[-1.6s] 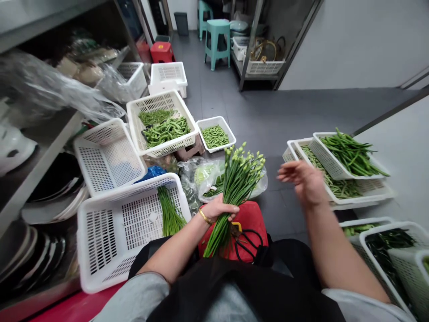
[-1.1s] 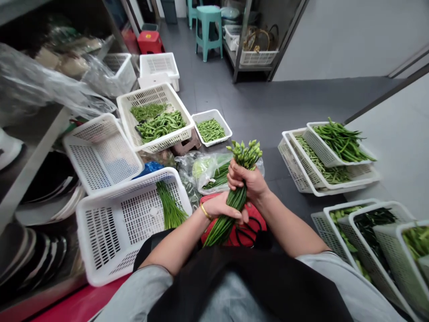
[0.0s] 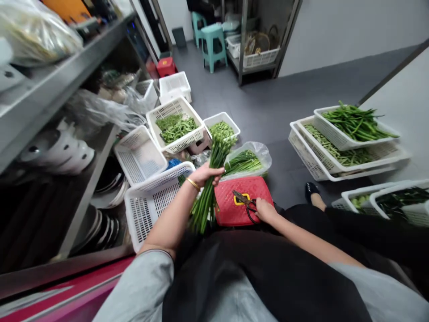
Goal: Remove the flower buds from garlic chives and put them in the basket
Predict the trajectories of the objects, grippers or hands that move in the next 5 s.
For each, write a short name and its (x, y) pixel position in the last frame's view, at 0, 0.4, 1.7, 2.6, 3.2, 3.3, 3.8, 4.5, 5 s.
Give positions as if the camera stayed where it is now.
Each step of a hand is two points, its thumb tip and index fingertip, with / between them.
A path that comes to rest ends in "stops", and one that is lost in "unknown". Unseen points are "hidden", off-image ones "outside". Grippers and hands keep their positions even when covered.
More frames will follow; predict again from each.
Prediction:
bunch of garlic chives: (210, 182) (212, 180) (226, 183) (223, 185) (208, 193) (210, 205) (201, 223) (222, 239) (222, 238)
black-handled scissors: (247, 205) (256, 198) (267, 178) (255, 178) (269, 194) (274, 196) (278, 200) (254, 211) (254, 211)
left hand: (228, 168)/(222, 170) (224, 163)/(231, 167) (245, 174)/(247, 180) (245, 183)/(239, 187) (227, 189)/(227, 190) (233, 203)/(230, 202) (227, 217)/(225, 212) (254, 234)/(244, 222) (254, 226)/(242, 219)
right hand: (257, 210)/(255, 203) (258, 207)/(260, 207) (259, 177)/(260, 178) (248, 181)/(248, 184) (262, 204)/(269, 207) (262, 204)/(261, 204) (268, 200)/(276, 209) (253, 211)/(245, 195) (256, 209)/(249, 205)

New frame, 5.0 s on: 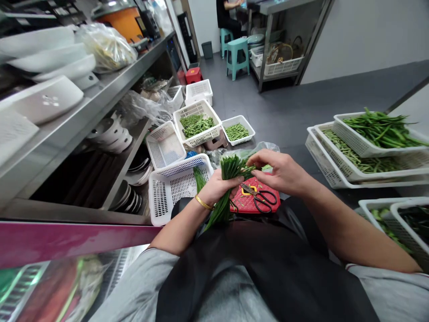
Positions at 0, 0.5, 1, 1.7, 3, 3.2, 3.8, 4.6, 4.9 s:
bunch of garlic chives: (225, 188) (225, 189) (225, 186) (216, 182) (218, 182) (220, 184) (221, 186) (214, 159) (217, 156)
left hand: (248, 177)/(242, 181) (251, 183)/(238, 188) (250, 177)/(234, 183) (235, 174)/(224, 184) (235, 170)/(225, 179) (239, 176)/(229, 186) (238, 189)/(241, 183) (220, 131)/(218, 142) (224, 125)/(226, 132)
right hand: (252, 170)/(248, 168) (251, 178)/(249, 178) (245, 167)/(247, 167) (242, 163)/(239, 165) (240, 165)/(243, 169) (262, 145)/(262, 148) (255, 198)/(247, 200) (216, 191)/(219, 171) (221, 184)/(220, 176)

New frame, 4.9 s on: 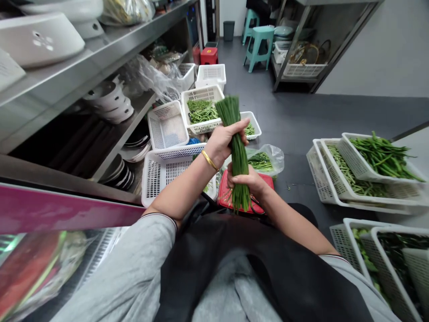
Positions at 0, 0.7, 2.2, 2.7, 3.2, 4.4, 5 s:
bunch of garlic chives: (236, 152) (227, 161) (163, 157) (176, 165) (186, 171) stops
left hand: (250, 120)/(248, 128) (237, 168)/(239, 162) (172, 156)/(172, 157) unknown
right hand: (232, 182)/(230, 173) (249, 163)/(251, 161) (252, 169)/(254, 170) (238, 175)/(237, 173) (240, 179)/(238, 180) (254, 158)/(251, 157) (264, 175)/(261, 167)

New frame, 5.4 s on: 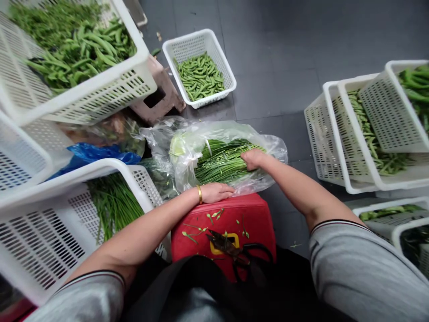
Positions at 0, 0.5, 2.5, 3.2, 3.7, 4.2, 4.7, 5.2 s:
bunch of garlic chives: (227, 165) (227, 164) outside hidden hidden hidden hidden hidden
left hand: (232, 195)/(236, 195) (232, 195)/(235, 193) (226, 292)/(230, 264) unknown
right hand: (248, 166)/(245, 160) (242, 154)/(242, 154) outside unknown

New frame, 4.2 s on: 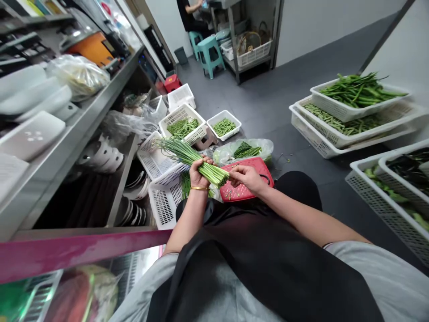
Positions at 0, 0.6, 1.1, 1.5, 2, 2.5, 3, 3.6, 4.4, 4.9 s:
bunch of garlic chives: (196, 161) (199, 159) (222, 159) (228, 159) (221, 170) (225, 171) (197, 164) (204, 163) (210, 166) (224, 163)
left hand: (203, 158)/(202, 157) (215, 174)/(215, 172) (228, 195)/(228, 190) (231, 201)/(233, 191) (230, 193)/(234, 184) (225, 197)/(223, 193) (205, 174)/(206, 171) (210, 182)/(212, 178) (215, 189)/(213, 187) (226, 189)/(223, 187)
right hand: (226, 174)/(229, 178) (231, 203)/(239, 209) (216, 177)/(210, 173) (216, 164)/(218, 158) (224, 141)/(221, 137) (276, 68)/(277, 87) (252, 72)/(254, 96) (192, 127)/(203, 133) (223, 139)/(223, 134) (239, 137)/(241, 138)

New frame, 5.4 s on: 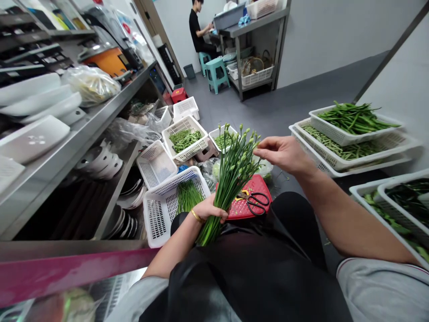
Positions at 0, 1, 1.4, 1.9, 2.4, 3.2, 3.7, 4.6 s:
bunch of garlic chives: (228, 186) (225, 186) (225, 187) (226, 186) (225, 185) (223, 184) (222, 185) (210, 183)
left hand: (228, 218)/(225, 213) (226, 218)/(223, 216) (228, 216)/(224, 215) (228, 217)/(225, 214) (227, 215)/(226, 212) (224, 215)/(221, 213) (227, 215)/(232, 204) (217, 215)/(218, 210)
right hand: (250, 153)/(253, 156) (257, 146)/(259, 150) (239, 175)/(244, 176) (247, 168)/(247, 163) (247, 160)/(253, 162) (245, 167)/(245, 171) (251, 168)/(250, 163) (241, 187)/(245, 190)

